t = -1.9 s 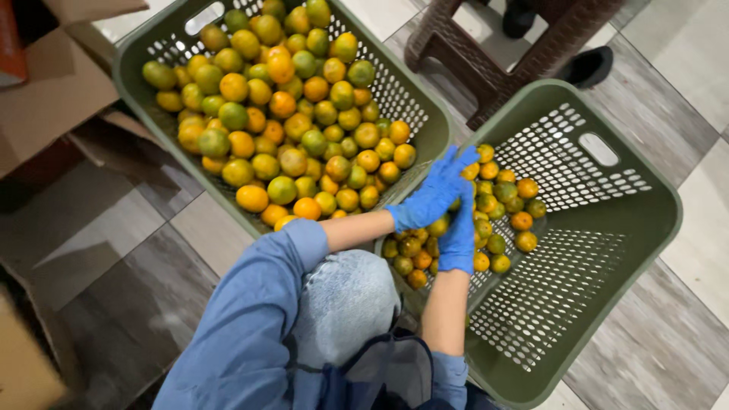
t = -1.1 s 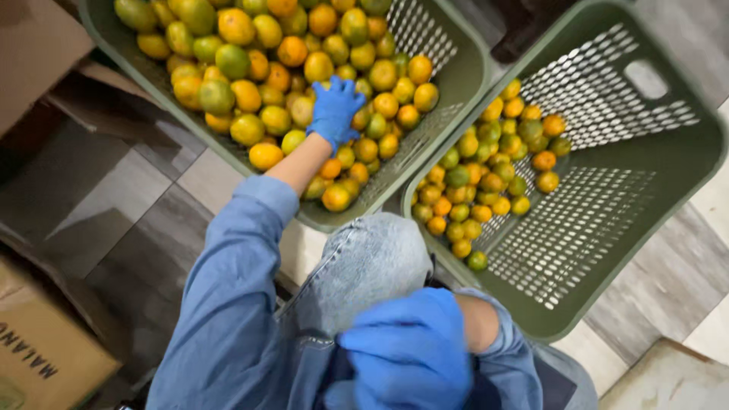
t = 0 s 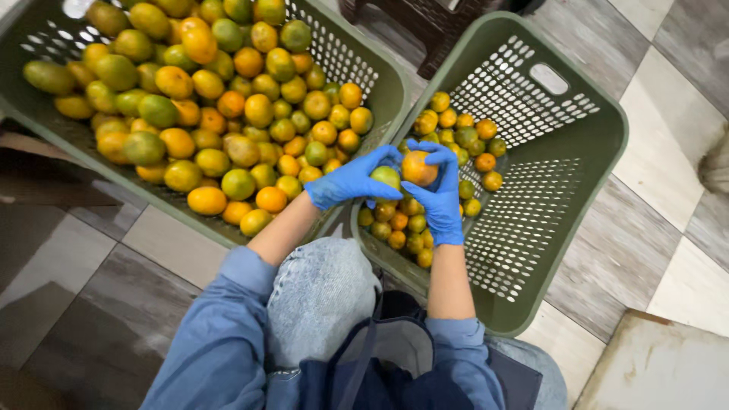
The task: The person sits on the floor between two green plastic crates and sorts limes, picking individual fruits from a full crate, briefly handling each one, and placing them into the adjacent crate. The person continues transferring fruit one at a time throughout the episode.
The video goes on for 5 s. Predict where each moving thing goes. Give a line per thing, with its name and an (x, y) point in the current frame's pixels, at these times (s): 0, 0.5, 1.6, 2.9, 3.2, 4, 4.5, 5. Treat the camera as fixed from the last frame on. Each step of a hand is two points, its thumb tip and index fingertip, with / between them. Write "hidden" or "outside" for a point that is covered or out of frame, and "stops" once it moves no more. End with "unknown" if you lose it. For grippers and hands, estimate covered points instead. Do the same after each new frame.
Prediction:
orange-green citrus fruit: (418, 167) (424, 174) (401, 210) hidden hidden hidden hidden hidden
olive-yellow citrus fruit: hidden hidden hidden (360, 191) (376, 150) (407, 202) hidden hidden
golden citrus fruit: hidden hidden (325, 134) (400, 174) (423, 171) (409, 180) hidden hidden
left hand: (395, 193)/(401, 165) (366, 152)/(393, 168) (338, 148)/(323, 121) (373, 156)/(393, 163) (359, 138)/(390, 148) (367, 142)/(360, 108) (292, 119)/(294, 113) (270, 104)/(254, 86)
right hand: (399, 188)/(428, 158) (445, 171)/(430, 157) (409, 182)/(404, 184) (377, 192)/(409, 160) (449, 162)/(417, 151) (419, 166)/(410, 162) (402, 166)/(401, 160) (400, 163)/(398, 156)

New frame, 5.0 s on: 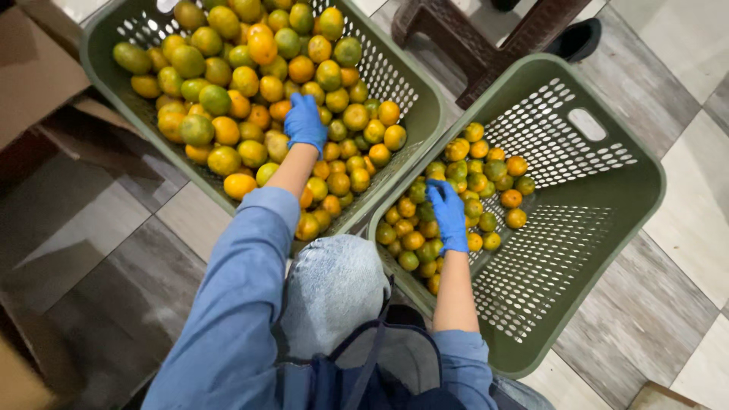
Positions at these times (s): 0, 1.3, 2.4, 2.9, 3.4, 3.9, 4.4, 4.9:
yellow-green citrus fruit: hidden hidden hidden hidden (378, 177) (456, 179) (447, 197) hidden
orange citrus fruit: hidden hidden hidden hidden (352, 164) (415, 189) (447, 219) hidden
left hand: (316, 114)/(305, 95) (427, 198)/(429, 172) (321, 160)/(314, 145) (321, 163)/(307, 140) (367, 189)/(383, 160) (427, 186)/(433, 163) (370, 153)/(362, 131) (348, 198)/(337, 162)
right hand: (430, 188)/(429, 181) (450, 191)/(438, 188) (438, 188)/(434, 184) (436, 185)/(434, 179) (413, 192)/(415, 172) (475, 188)/(453, 166) (459, 191)/(449, 192) (436, 193)/(437, 185)

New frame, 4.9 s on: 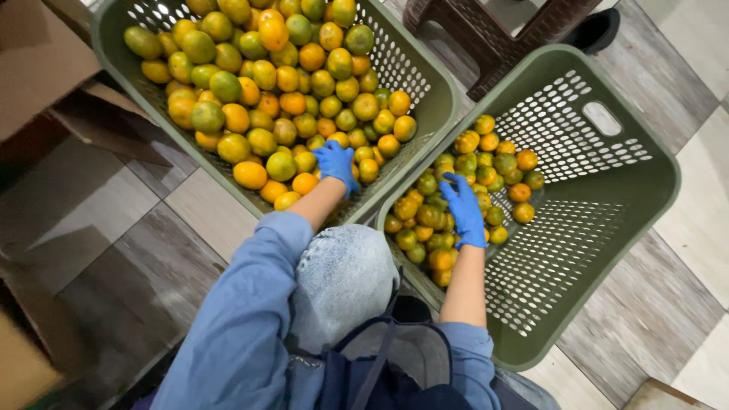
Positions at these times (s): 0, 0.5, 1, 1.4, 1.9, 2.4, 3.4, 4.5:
golden citrus fruit: hidden hidden (364, 128) (419, 169) (426, 202) hidden hidden hidden
yellow-orange citrus fruit: hidden hidden (394, 156) (450, 184) (451, 175) (459, 182) hidden hidden
left hand: (354, 189)/(344, 152) (358, 181)/(346, 162) (345, 112)/(385, 130) (409, 171)/(429, 160) (420, 226)/(446, 190) (336, 174)/(321, 153) (422, 183)/(439, 165) (340, 185)/(321, 159)
right hand: (443, 186)/(445, 177) (443, 185)/(443, 177) (427, 188)/(450, 156) (476, 182)/(448, 166) (472, 185)/(435, 170) (498, 187)/(488, 180) (426, 177)/(434, 150) (470, 178)/(463, 168)

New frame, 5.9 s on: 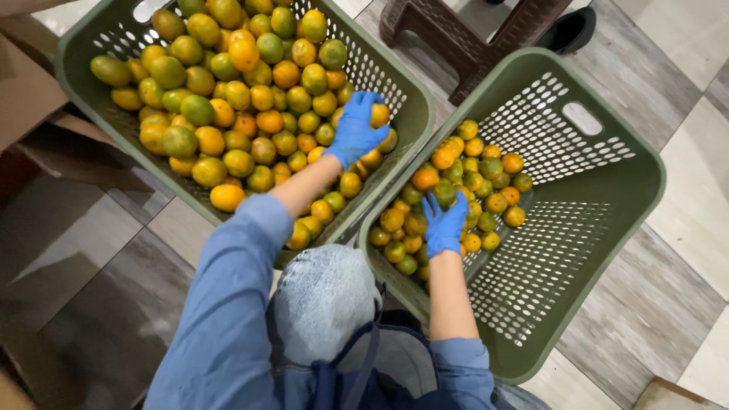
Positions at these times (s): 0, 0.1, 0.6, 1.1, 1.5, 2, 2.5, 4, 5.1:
orange citrus fruit: (378, 114) (380, 115) (388, 115) (408, 153) (428, 189) (447, 213) hidden hidden hidden
yellow citrus fruit: (387, 140) (387, 140) (389, 143) (428, 195) (465, 191) hidden hidden hidden hidden
left hand: (390, 128)/(382, 99) (387, 143)/(381, 97) (393, 155)/(401, 128) (420, 171)/(436, 192) (416, 168)/(433, 176) (442, 233)/(468, 198) (338, 98)/(314, 54) (422, 178)/(446, 173) (420, 185)/(445, 171)
right hand: (461, 193)/(455, 186) (465, 192)/(469, 186) (456, 191)/(448, 184) (405, 194)/(437, 170) (482, 196)/(445, 174) (467, 198)/(450, 175) (480, 194)/(464, 180) (407, 209)/(451, 172) (453, 202)/(452, 177)

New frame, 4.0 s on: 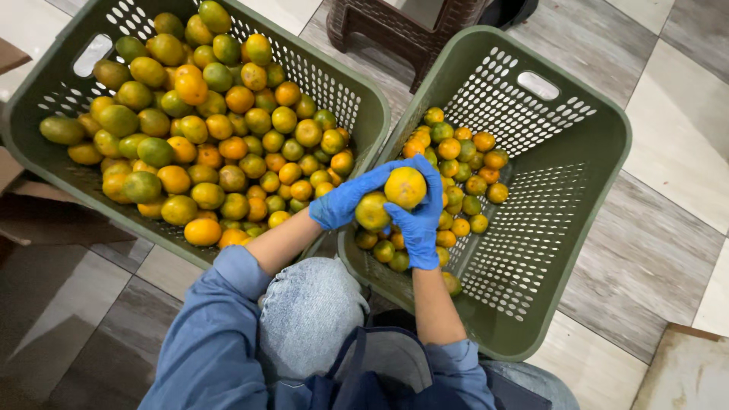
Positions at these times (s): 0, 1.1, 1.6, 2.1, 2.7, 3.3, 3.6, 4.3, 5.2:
large yellow citrus fruit: (406, 187) (407, 188) (407, 190) (408, 191) (437, 198) (428, 200) (436, 198) (460, 195) (416, 208)
olive-yellow citrus fruit: (372, 211) (377, 216) (376, 218) (377, 219) (340, 170) hidden hidden hidden hidden
yellow citrus fruit: hidden hidden hidden hidden hidden hidden (341, 123) (303, 108) hidden
left hand: (390, 175)/(414, 165) (388, 183)/(412, 163) (389, 187)/(412, 166) (391, 188)/(412, 168) (360, 147)/(364, 149) (316, 139)/(312, 123) (351, 142)/(343, 115) (317, 120)/(294, 80) (370, 165)/(369, 129)
right hand: (382, 208)/(419, 163) (426, 192)/(421, 168) (420, 200)/(422, 171) (431, 194)/(423, 172) (457, 180)/(444, 178) (444, 181)/(437, 180) (454, 181)/(448, 178) (479, 180)/(474, 176) (426, 189)/(422, 166)

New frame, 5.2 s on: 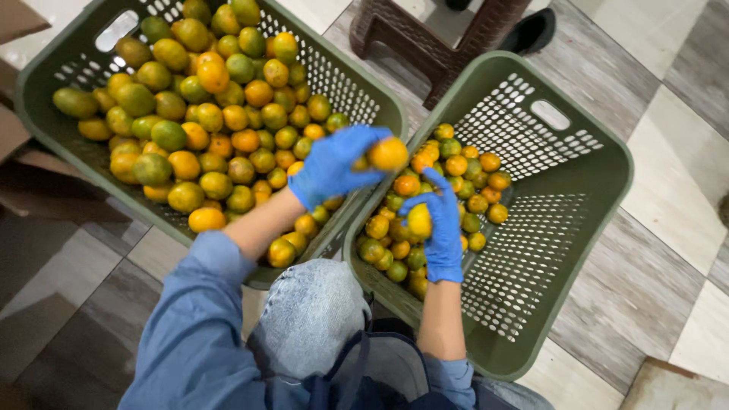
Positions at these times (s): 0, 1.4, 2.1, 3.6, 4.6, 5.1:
bright orange citrus fruit: hidden hidden (303, 104) (383, 219) hidden hidden
yellow-green citrus fruit: (285, 47) (285, 47) (307, 69) (440, 217) (439, 250) (441, 224)
left hand: (381, 172)/(384, 137) (316, 88)/(272, 41) (292, 62)/(315, 69) (384, 196)/(415, 214) (296, 144)/(287, 101) (282, 142)/(280, 110)
right hand: (433, 203)/(429, 179) (425, 231)/(426, 209) (415, 230)/(424, 200) (465, 221)/(438, 209) (430, 219)/(420, 216) (463, 195)/(432, 193)

